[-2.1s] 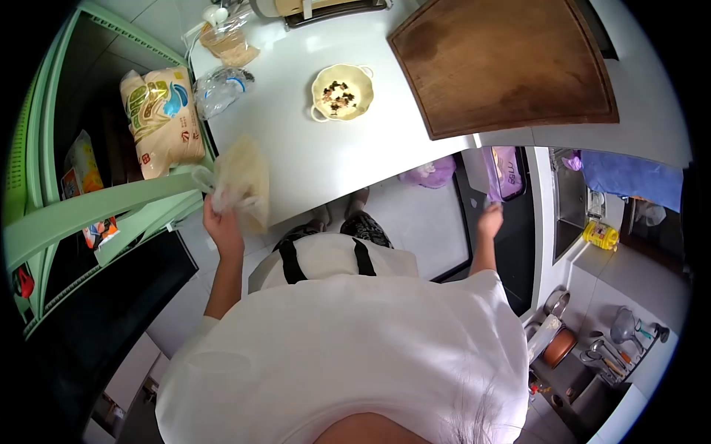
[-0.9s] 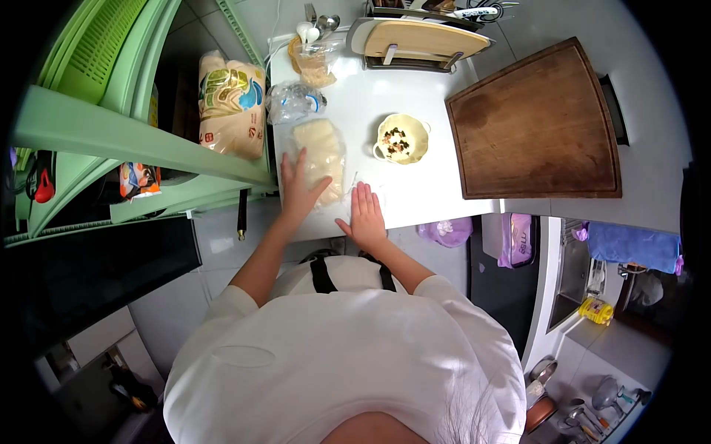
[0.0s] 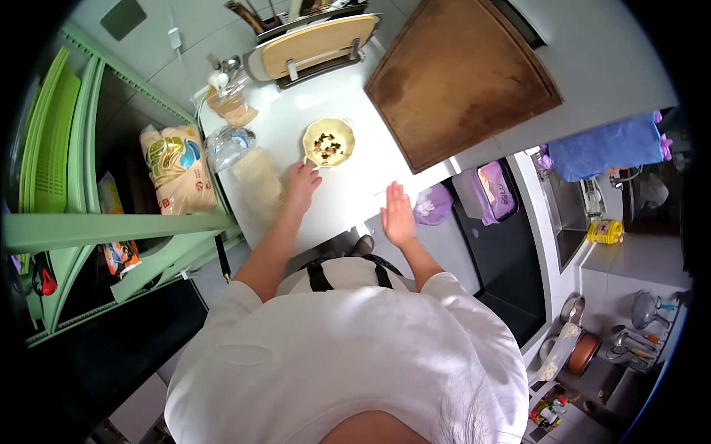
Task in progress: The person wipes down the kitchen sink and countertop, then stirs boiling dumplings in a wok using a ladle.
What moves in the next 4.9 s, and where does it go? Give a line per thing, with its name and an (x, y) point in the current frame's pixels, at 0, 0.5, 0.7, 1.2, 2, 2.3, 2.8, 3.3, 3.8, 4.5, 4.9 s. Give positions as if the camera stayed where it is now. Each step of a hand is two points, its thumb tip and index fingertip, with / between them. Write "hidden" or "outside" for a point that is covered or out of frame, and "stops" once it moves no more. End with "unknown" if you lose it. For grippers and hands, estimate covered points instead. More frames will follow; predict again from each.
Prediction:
small yellow two-handled bowl: (329, 142) (368, 189) (424, 224) (507, 331) (512, 378) (518, 380) (524, 380) (523, 380) (521, 382) (512, 386) (511, 387)
white cleaning wipe: (384, 193) (419, 219) (464, 267) (444, 363) (478, 387) (490, 388) (506, 373) (499, 395) (500, 402) hidden hidden
left hand: (311, 162)/(309, 161) (334, 196)/(339, 196) (391, 211)/(392, 213) (501, 308)/(496, 310) (512, 366)/(510, 367) (516, 371)/(515, 371) (522, 373)/(522, 370) (521, 373)/(519, 371) (522, 371)/(519, 372) (515, 378)/(512, 377) (542, 348)/(539, 342)
right hand: (382, 208)/(391, 186) (424, 220)/(425, 214) (468, 267)/(468, 265) (452, 366)/(454, 362) (477, 388)/(479, 387) (491, 390)/(488, 390) (501, 371)/(507, 373) (506, 385)/(505, 393) (512, 392)/(509, 399) (505, 359)/(504, 369) (514, 354)/(516, 364)

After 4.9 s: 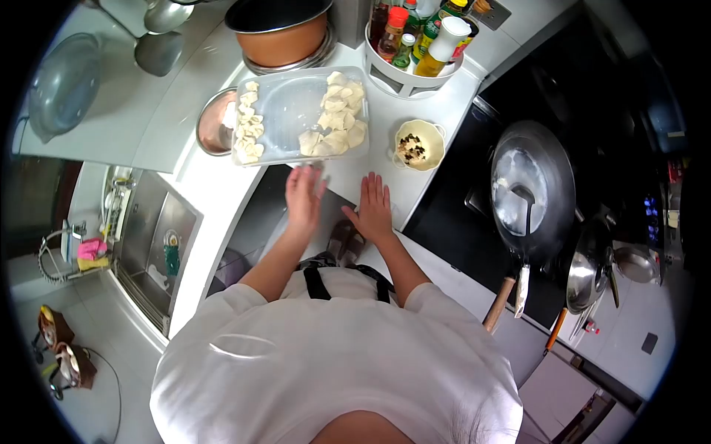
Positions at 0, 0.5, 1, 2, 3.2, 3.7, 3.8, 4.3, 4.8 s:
white cleaning wipe: hidden hidden hidden hidden (381, 212) (352, 198) (339, 187) (294, 157) (256, 132)
clear plastic dumpling tray: (300, 115) (298, 116) (270, 130) (180, 163) (298, 121) (304, 113) (307, 112) (299, 112) (299, 112)
left hand: (306, 170)/(304, 165) (279, 155)/(284, 159) (231, 181)/(242, 176) (150, 235)/(155, 222) (277, 169)/(283, 165) (297, 158)/(298, 155) (305, 158)/(306, 152) (226, 196)/(237, 193) (208, 158)/(212, 157)
right hand: (345, 208)/(367, 178) (344, 158)/(363, 135) (357, 109)/(371, 91) (296, 184)/(304, 161) (380, 227)/(390, 201) (358, 210)/(356, 181) (346, 204)/(339, 175) (237, 184)/(233, 165) (231, 192)/(235, 165)

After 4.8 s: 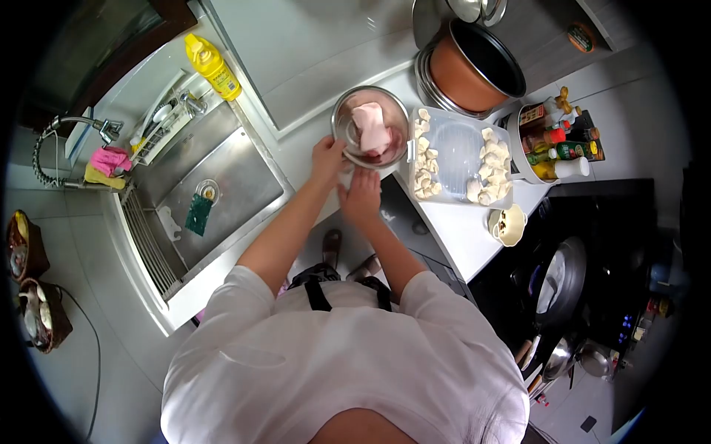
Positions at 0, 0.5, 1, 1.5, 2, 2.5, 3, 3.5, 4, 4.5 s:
white cleaning wipe: (390, 141) (361, 100) (273, 187) (254, 217) (292, 205) hidden hidden hidden (266, 187) (227, 121)
steel bowl with raw pork: (371, 127) (225, 206) (189, 213) (159, 255) (152, 336) (161, 363) (189, 356) (184, 343) (192, 282) (202, 276)
left hand: (344, 141)/(344, 141) (206, 249)/(207, 239) (182, 253)/(182, 246) (167, 295)/(167, 288) (176, 370)/(176, 364) (191, 391)/(190, 384) (209, 386)/(208, 382) (199, 373)/(199, 367) (195, 315)/(197, 312) (201, 308)/(204, 304)
right hand: (340, 185)/(357, 161) (355, 102)/(381, 89) (289, 186)/(275, 172) (257, 246)/(256, 215) (294, 243)/(290, 216) (214, 310)/(191, 291) (208, 327)/(186, 323) (207, 308)/(185, 293) (268, 215)/(267, 184) (236, 132)/(230, 117)

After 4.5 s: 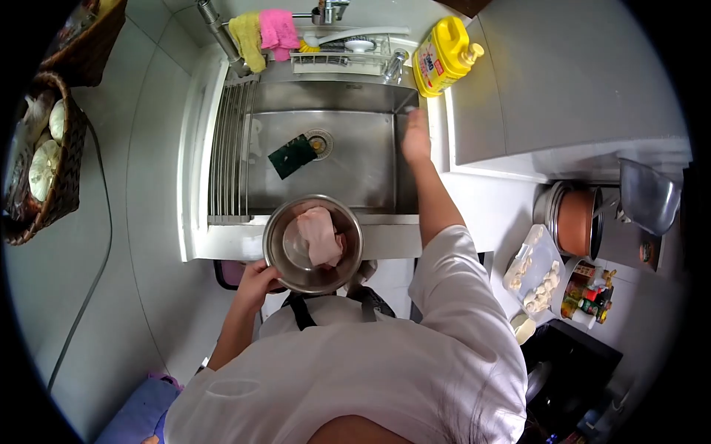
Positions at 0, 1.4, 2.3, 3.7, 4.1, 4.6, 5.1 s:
white cleaning wipe: (411, 111) (440, 246) hidden (274, 90) hidden hidden hidden
steel bowl with raw pork: (312, 244) (485, 206) stops
left hand: (279, 271)/(284, 268) (422, 231)/(422, 223) (308, 211)/(308, 202) (309, 211)/(308, 205) (305, 186)/(313, 185) (364, 173)/(376, 178) (306, 252)/(317, 240)
right hand: (411, 128)/(415, 110) (433, 261)/(438, 244) (396, 84)/(398, 62) (291, 108)/(274, 106) (321, 161)/(318, 160) (368, 190)/(372, 174) (417, 256)/(420, 266)

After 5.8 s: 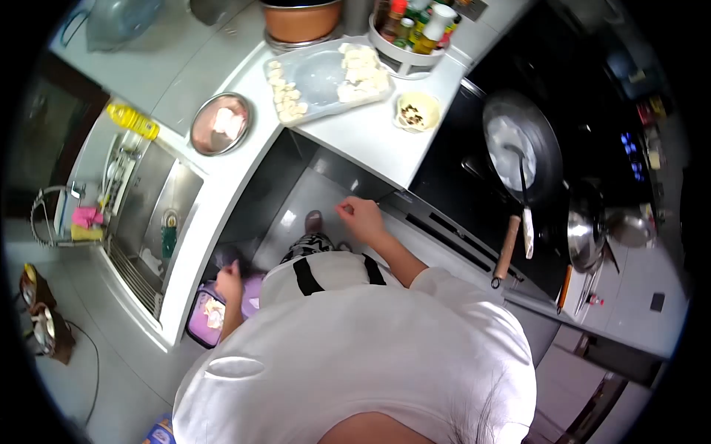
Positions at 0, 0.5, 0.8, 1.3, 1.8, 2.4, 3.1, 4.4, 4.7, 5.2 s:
ladle with white handle: (524, 193) (524, 193) (524, 191) (541, 195) (546, 217) (537, 165) (543, 215) (525, 184) (536, 180) (554, 183)
left hand: (234, 264)/(233, 271) (365, 177)/(365, 169) (379, 145)/(375, 146) (389, 135)/(383, 137) stops
right hand: (339, 206)/(345, 212) (427, 196)/(430, 180) (531, 243)/(540, 232) (553, 228)/(560, 234) (560, 252)/(568, 250) (548, 194)/(555, 192) (558, 250)/(564, 243) (549, 206)/(537, 210) (555, 207)/(543, 208) (558, 205)/(558, 209)

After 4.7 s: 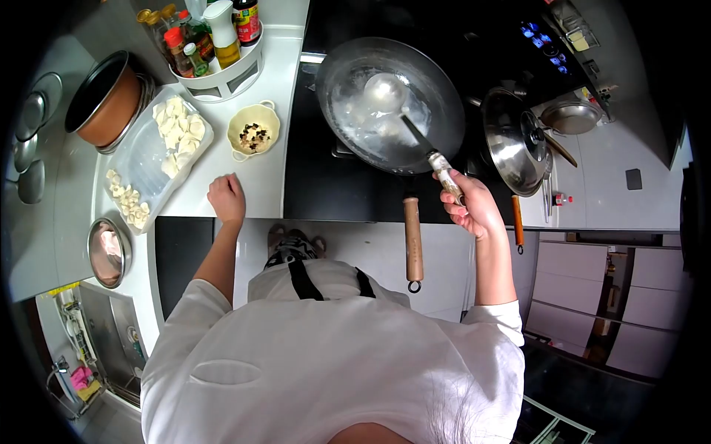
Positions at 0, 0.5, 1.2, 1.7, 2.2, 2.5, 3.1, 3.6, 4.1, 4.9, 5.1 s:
ladle with white handle: (421, 139) (450, 125) (408, 153) (410, 122) (389, 122) (392, 141) (398, 152) (396, 119) (448, 137) (445, 176) (431, 146)
right hand: (455, 170)/(438, 178) (461, 158)/(465, 160) (447, 177)/(430, 185) (433, 169)/(436, 161) (413, 172)/(420, 154) (419, 192)/(425, 170) (430, 206)/(437, 182) (420, 165)/(427, 149) (457, 170)/(464, 161) (479, 222)/(482, 199) (458, 191)/(462, 170)

